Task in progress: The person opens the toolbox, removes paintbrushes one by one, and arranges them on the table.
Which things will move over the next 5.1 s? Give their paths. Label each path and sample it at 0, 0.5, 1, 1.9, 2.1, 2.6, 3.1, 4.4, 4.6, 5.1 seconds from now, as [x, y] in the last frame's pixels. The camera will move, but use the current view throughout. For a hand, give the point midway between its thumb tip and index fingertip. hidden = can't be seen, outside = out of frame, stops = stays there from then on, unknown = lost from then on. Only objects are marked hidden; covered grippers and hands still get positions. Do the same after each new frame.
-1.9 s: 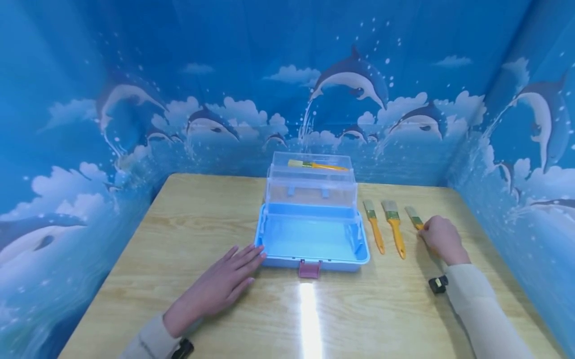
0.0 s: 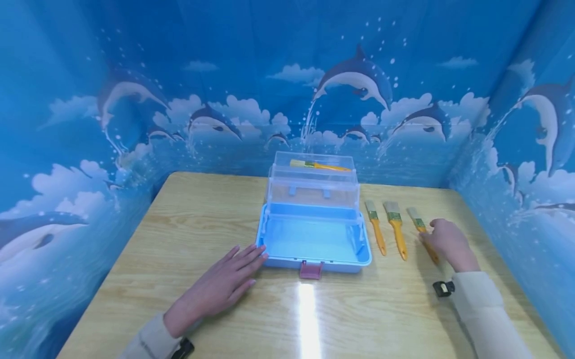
right hand: [427, 231] [407, 225] [371, 209] [338, 176] [334, 174] [330, 162] [323, 164] [320, 166] [320, 164] [321, 160]

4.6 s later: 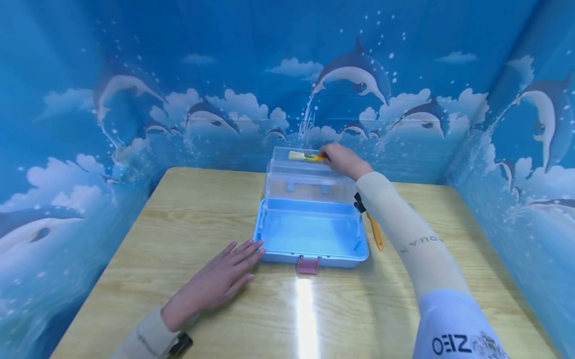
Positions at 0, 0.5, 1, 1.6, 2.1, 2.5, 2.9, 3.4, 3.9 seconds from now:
paintbrush with orange handle: [318, 159] [318, 153] [319, 152] [324, 153] [323, 159] [322, 163] [322, 168] [327, 175] [334, 179]
right hand: [319, 160] [320, 155] [322, 153] [327, 155] [327, 161] [325, 166] [328, 172] [332, 179] [338, 184]

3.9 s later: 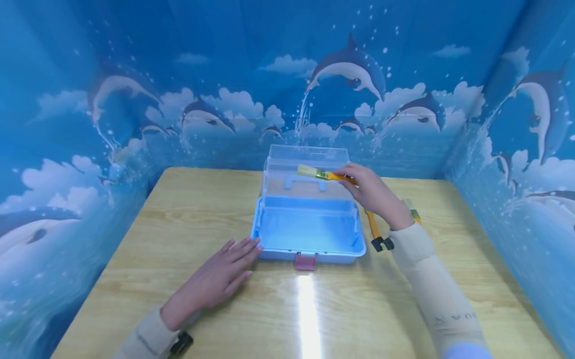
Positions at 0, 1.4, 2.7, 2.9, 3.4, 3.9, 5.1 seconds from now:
paintbrush with orange handle: [329, 176] [350, 192] [376, 209] [378, 212] [389, 218] [403, 220] [439, 228]
right hand: [334, 181] [356, 196] [381, 213] [383, 216] [393, 223] [407, 224] [441, 232]

